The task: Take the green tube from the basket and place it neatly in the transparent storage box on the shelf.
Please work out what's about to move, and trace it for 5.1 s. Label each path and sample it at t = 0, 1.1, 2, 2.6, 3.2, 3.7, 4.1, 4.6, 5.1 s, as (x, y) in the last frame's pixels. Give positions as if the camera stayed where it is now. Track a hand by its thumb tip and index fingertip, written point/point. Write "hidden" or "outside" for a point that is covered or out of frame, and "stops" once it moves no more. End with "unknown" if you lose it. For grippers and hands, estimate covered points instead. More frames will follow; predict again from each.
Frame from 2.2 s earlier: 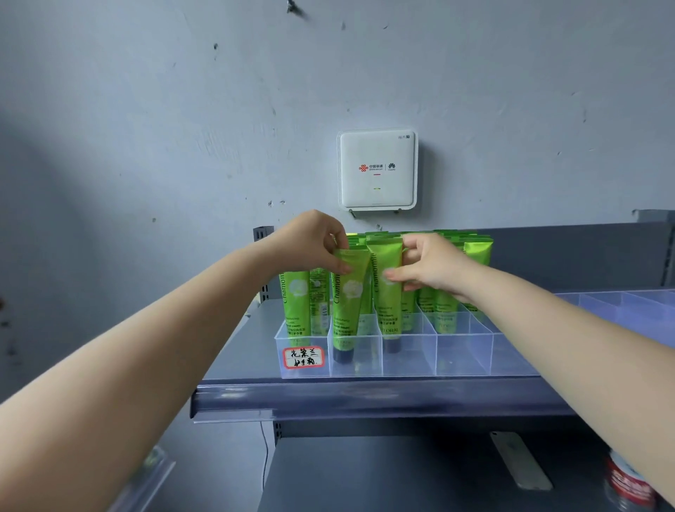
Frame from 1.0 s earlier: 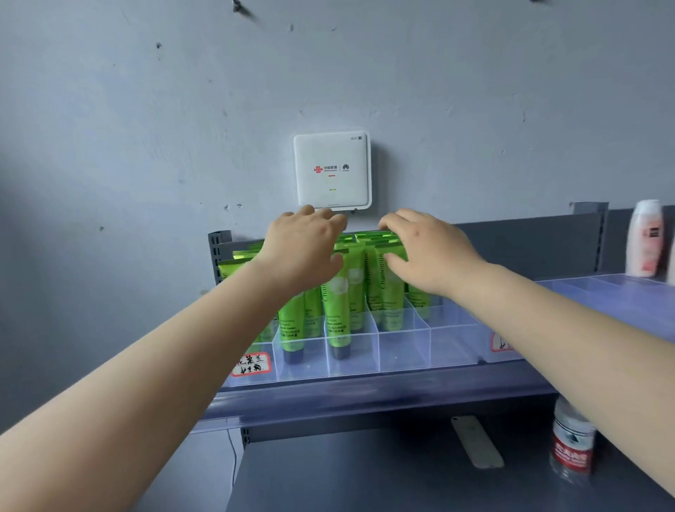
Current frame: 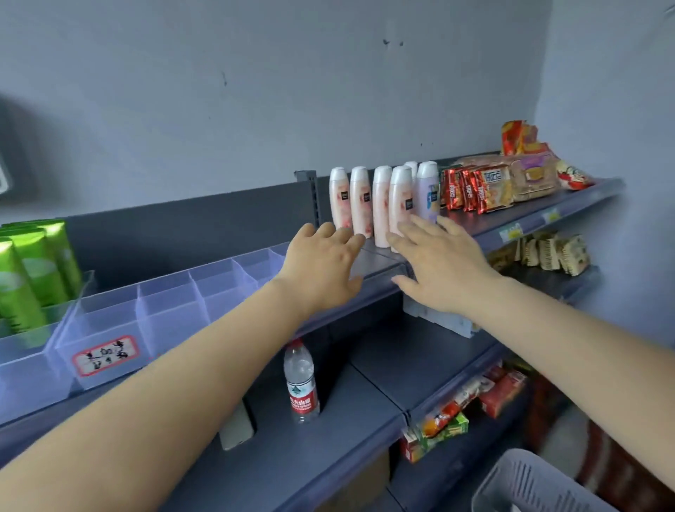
left hand: (364, 271)/(358, 235) (576, 426)/(579, 404) outside outside outside outside outside outside outside
right hand: (386, 271)/(383, 223) (623, 455)/(630, 420) outside outside outside outside outside outside outside

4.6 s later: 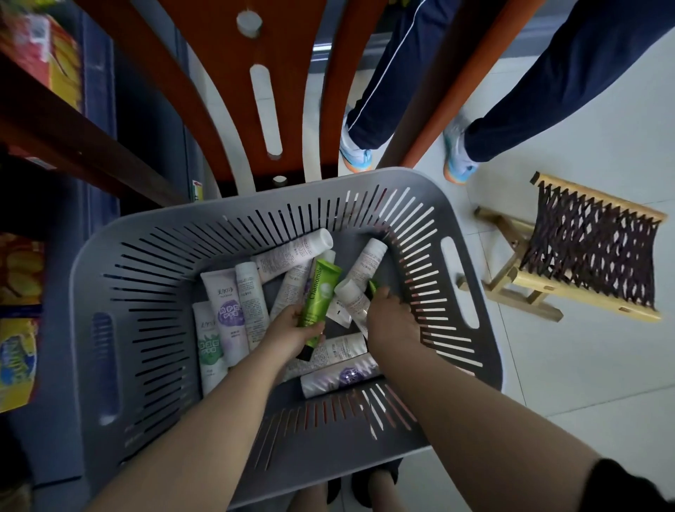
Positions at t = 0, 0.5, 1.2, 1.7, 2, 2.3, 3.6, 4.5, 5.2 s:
green tube with black cap: (317, 303) (252, 297) hidden hidden hidden hidden hidden hidden hidden
green tube with black cap: (373, 289) (363, 311) hidden hidden hidden hidden hidden hidden hidden
left hand: (326, 326)/(318, 313) (266, 342)/(252, 302) unknown
right hand: (378, 317)/(387, 292) (351, 320)/(347, 291) unknown

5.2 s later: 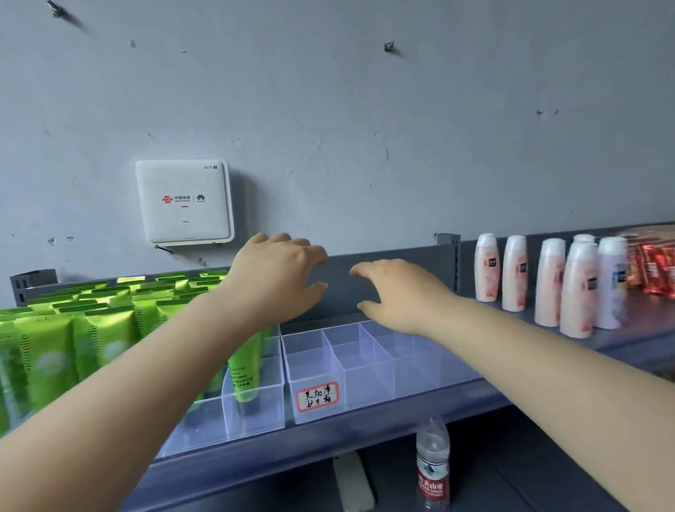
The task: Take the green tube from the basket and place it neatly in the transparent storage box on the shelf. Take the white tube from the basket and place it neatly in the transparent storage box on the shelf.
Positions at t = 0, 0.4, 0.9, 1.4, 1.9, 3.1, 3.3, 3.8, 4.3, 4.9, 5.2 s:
left hand: (338, 270)/(336, 243) (504, 300)/(502, 263) outside outside outside outside outside outside outside outside outside
right hand: (357, 296)/(349, 267) (533, 312)/(523, 288) outside outside outside outside outside outside outside outside outside

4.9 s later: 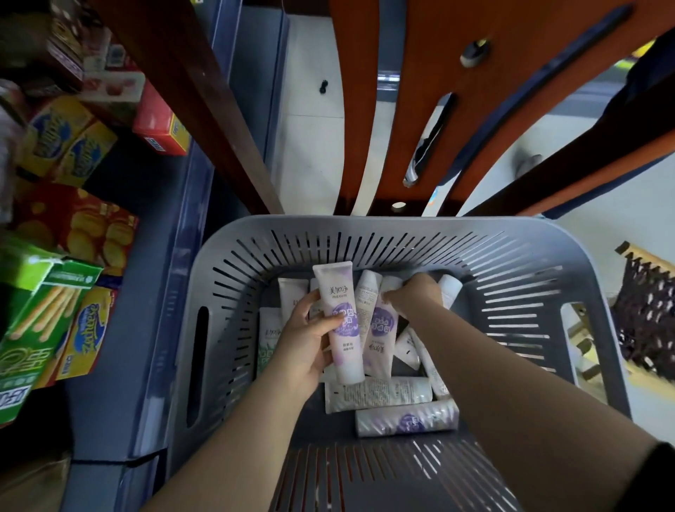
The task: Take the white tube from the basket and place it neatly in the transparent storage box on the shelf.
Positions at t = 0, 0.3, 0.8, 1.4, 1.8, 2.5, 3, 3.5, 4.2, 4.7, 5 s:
white tube with purple label: (341, 322) (335, 328) (318, 452) hidden hidden hidden hidden hidden hidden hidden hidden
white tube with purple label: (382, 326) (380, 324) (467, 371) hidden hidden hidden hidden hidden hidden hidden hidden
left hand: (345, 318)/(334, 289) (339, 324)/(329, 294) (321, 437)/(282, 379) unknown
right hand: (390, 293)/(401, 296) (375, 291)/(388, 287) (485, 347)/(511, 332) unknown

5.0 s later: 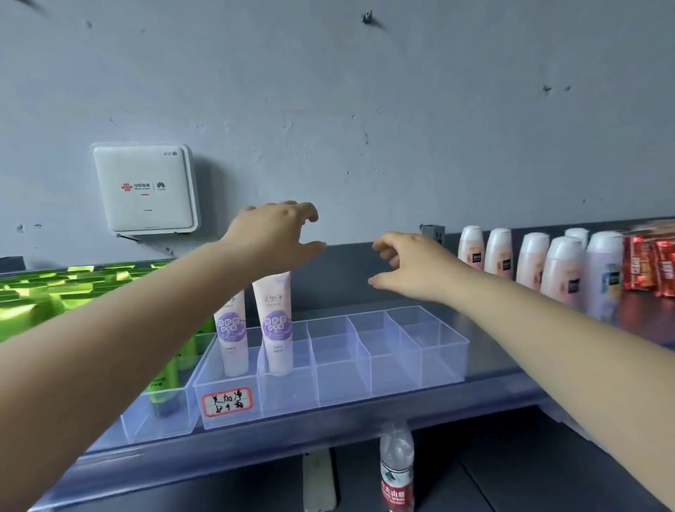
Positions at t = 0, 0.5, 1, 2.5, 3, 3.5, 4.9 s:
left hand: (325, 237)/(317, 210) (534, 283)/(517, 246) outside outside outside outside outside
right hand: (368, 277)/(369, 242) (625, 317)/(607, 274) outside outside outside outside outside

